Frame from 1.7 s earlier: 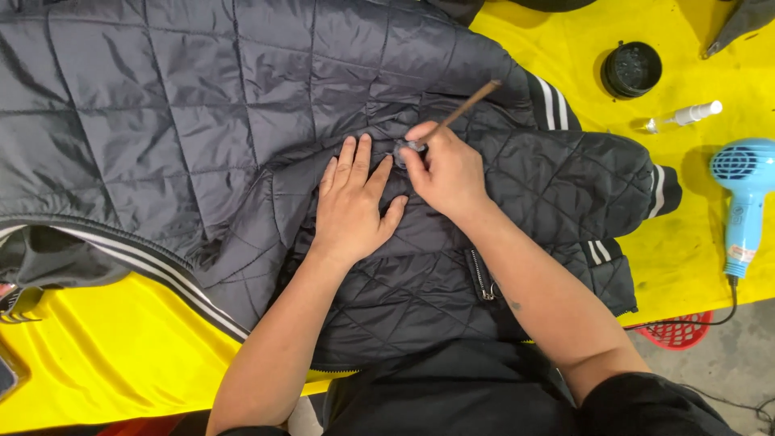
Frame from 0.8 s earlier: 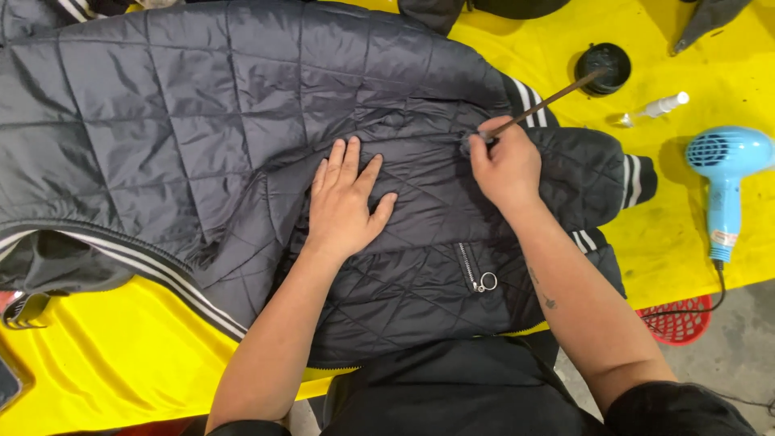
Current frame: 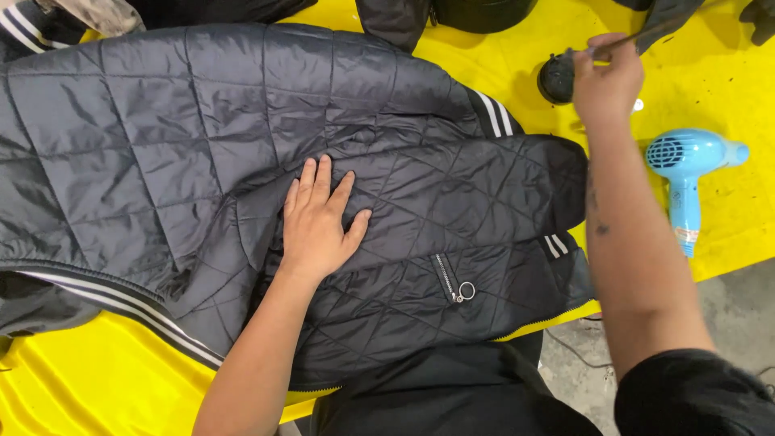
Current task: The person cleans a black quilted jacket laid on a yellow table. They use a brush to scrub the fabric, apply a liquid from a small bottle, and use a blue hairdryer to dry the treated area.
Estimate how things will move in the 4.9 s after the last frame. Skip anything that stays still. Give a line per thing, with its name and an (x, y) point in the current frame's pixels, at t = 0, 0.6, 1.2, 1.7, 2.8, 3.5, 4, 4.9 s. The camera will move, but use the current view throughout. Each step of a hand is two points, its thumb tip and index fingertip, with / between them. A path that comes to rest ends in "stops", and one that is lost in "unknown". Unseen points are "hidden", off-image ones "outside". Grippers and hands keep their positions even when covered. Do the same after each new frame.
wooden stick brush with cloth tip: (634, 36) (593, 38) (409, 126) (402, 132) (426, 122) (388, 146) (399, 133) (398, 127)
left hand: (365, 212)/(350, 174) (367, 212)/(350, 174) (363, 214)/(348, 178) (364, 215)/(347, 178) (356, 167)/(360, 156) stops
right hand: (584, 50)/(591, 45) (562, 62)/(582, 63) (381, 162)/(383, 153) (370, 163)/(370, 153) (373, 160)/(380, 150) (368, 166)/(369, 156) (364, 168)/(365, 154) (379, 166)/(385, 154)

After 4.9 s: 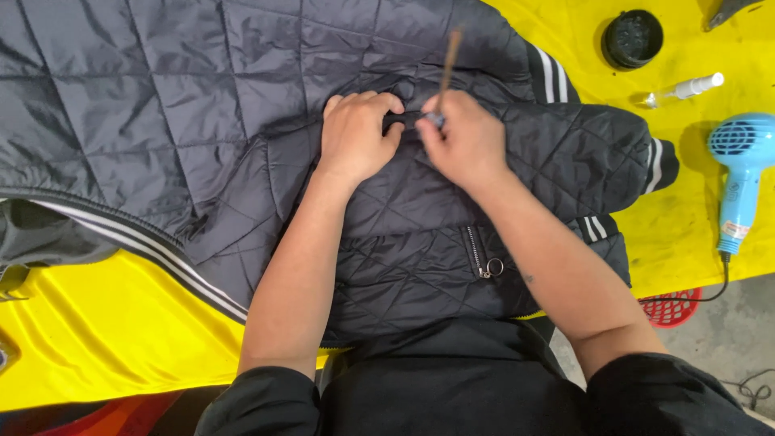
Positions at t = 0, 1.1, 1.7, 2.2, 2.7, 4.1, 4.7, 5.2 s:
wooden stick brush with cloth tip: (446, 80) outside (665, 2) outside (484, 67) (429, 109) (500, 143) (613, 113)
left hand: (395, 124)/(400, 109) (398, 123)/(400, 111) (399, 125)/(401, 111) (400, 125)/(399, 114) (392, 119)/(397, 104) (391, 122)/(397, 107) (390, 112)/(398, 107) (404, 185)/(395, 146)
right hand: (419, 123)/(428, 110) outside (626, 27)/(651, 25) (631, 26)/(646, 20) (419, 104)/(420, 88) (399, 147)/(399, 134) (443, 159)/(447, 149) (540, 135)/(547, 123)

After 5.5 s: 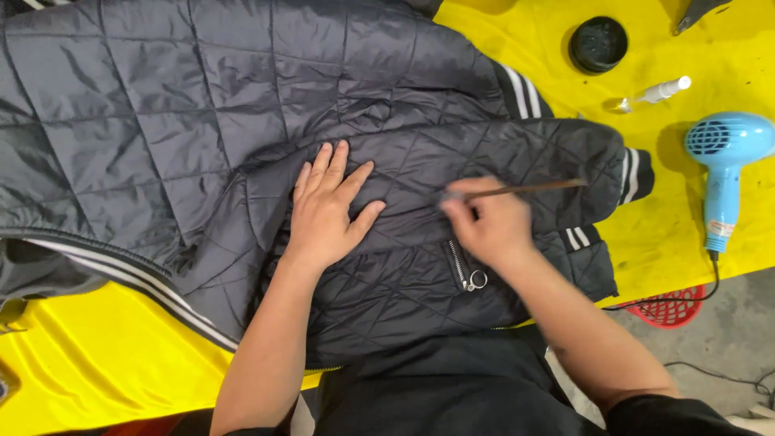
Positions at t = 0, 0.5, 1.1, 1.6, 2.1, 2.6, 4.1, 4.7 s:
wooden stick brush with cloth tip: (511, 190) (553, 188) (551, 178) (518, 152) (388, 209) (384, 211) (427, 191) (427, 191)
small clear spray bottle with white top: (654, 93) (654, 93) (654, 93) (654, 93) (654, 93) (654, 93) (654, 93) (676, 101)
left hand: (379, 206)/(368, 167) (380, 205)/(369, 168) (379, 206)/(370, 167) (380, 207)/(370, 167) (292, 168)/(288, 134) (235, 152)/(245, 132) (324, 170)/(316, 147) (342, 177)/(332, 156)
right hand: (448, 203)/(452, 194) (471, 193)/(473, 185) (479, 180)/(479, 177) (479, 164)/(489, 172) (362, 247)/(361, 234) (329, 236)/(328, 231) (587, 149)/(591, 142) (654, 98)/(675, 82)

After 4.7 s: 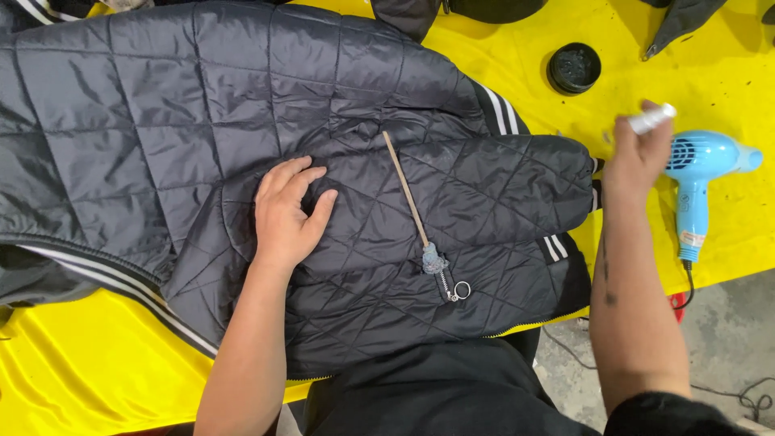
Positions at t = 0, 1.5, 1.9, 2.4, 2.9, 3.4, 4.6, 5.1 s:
wooden stick brush with cloth tip: (412, 206) (412, 206) (413, 214) (172, 213) (63, 288) (73, 290) (133, 270) (109, 279)
small clear spray bottle with white top: (641, 125) (660, 235) (665, 235) (597, 217) (399, 199) (278, 210) (529, 189) (510, 204)
left hand: (332, 191)/(323, 171) (428, 251)/(438, 200) (419, 245)/(427, 240) (223, 249)/(225, 230) (121, 299)/(103, 295) (124, 303)/(114, 296) (167, 264)/(164, 267) (161, 281)/(150, 281)
right hand: (622, 121)/(639, 107) (630, 223)/(661, 198) (640, 218)/(664, 202) (572, 205)/(600, 179) (389, 190)/(378, 169) (276, 204)/(248, 193) (515, 190)/(521, 155) (495, 195)/(496, 180)

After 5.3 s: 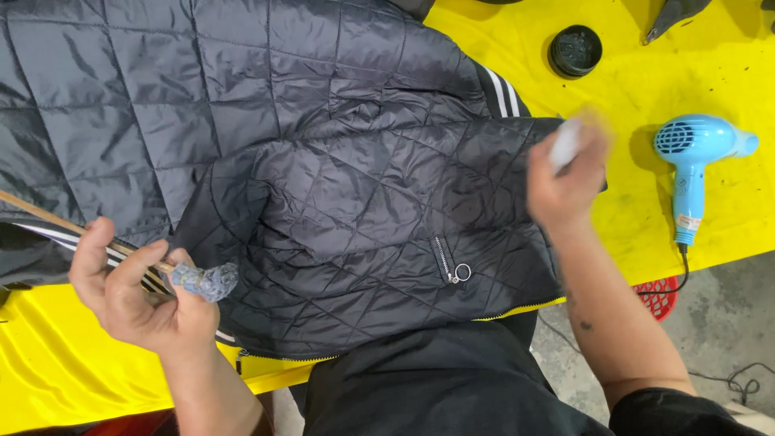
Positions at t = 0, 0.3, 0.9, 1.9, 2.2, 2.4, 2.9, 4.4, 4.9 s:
wooden stick brush with cloth tip: (115, 246) (89, 250) (154, 239) (473, 183) (471, 205) (574, 132) (534, 177) (580, 121) (498, 148)
small clear spray bottle with white top: (563, 150) (665, 72) (638, 76) stops
left hand: (172, 250)/(161, 253) (148, 256)/(143, 258) (205, 254)/(191, 245) (386, 207)/(390, 176) (386, 213)/(383, 178) stops
right hand: (548, 141)/(576, 118) (651, 62)/(663, 49) (618, 72)/(648, 66) (423, 205)/(426, 190) (442, 202)/(445, 194) (525, 169)/(541, 168) (477, 182)/(483, 174) (522, 129)/(531, 120) (444, 158)/(447, 148)

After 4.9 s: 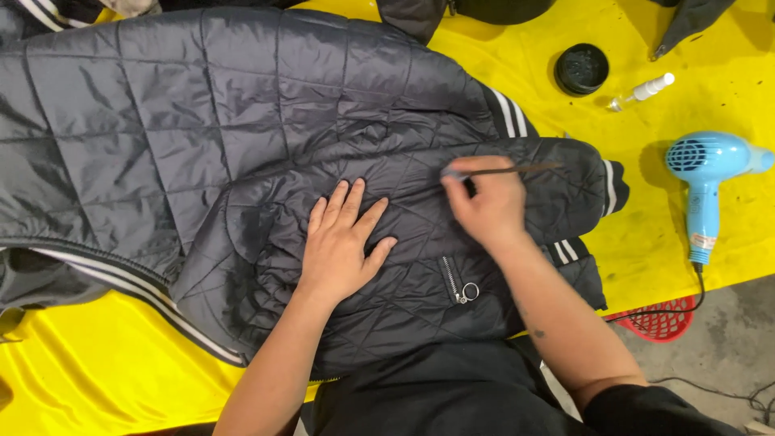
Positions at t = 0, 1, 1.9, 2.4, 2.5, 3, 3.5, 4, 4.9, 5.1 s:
wooden stick brush with cloth tip: (503, 170) (595, 204) (497, 267) (593, 251) (541, 263) (635, 236) (578, 244) (502, 275) (558, 262) (613, 252)
right hand: (449, 180)/(451, 170) (525, 202)/(530, 197) (446, 257)/(447, 251) (521, 235)/(527, 230) (468, 249)/(473, 246) (565, 225)/(572, 218) (513, 231)/(519, 227) (447, 261)/(452, 251) (500, 248)/(503, 240) (542, 238)/(547, 230)

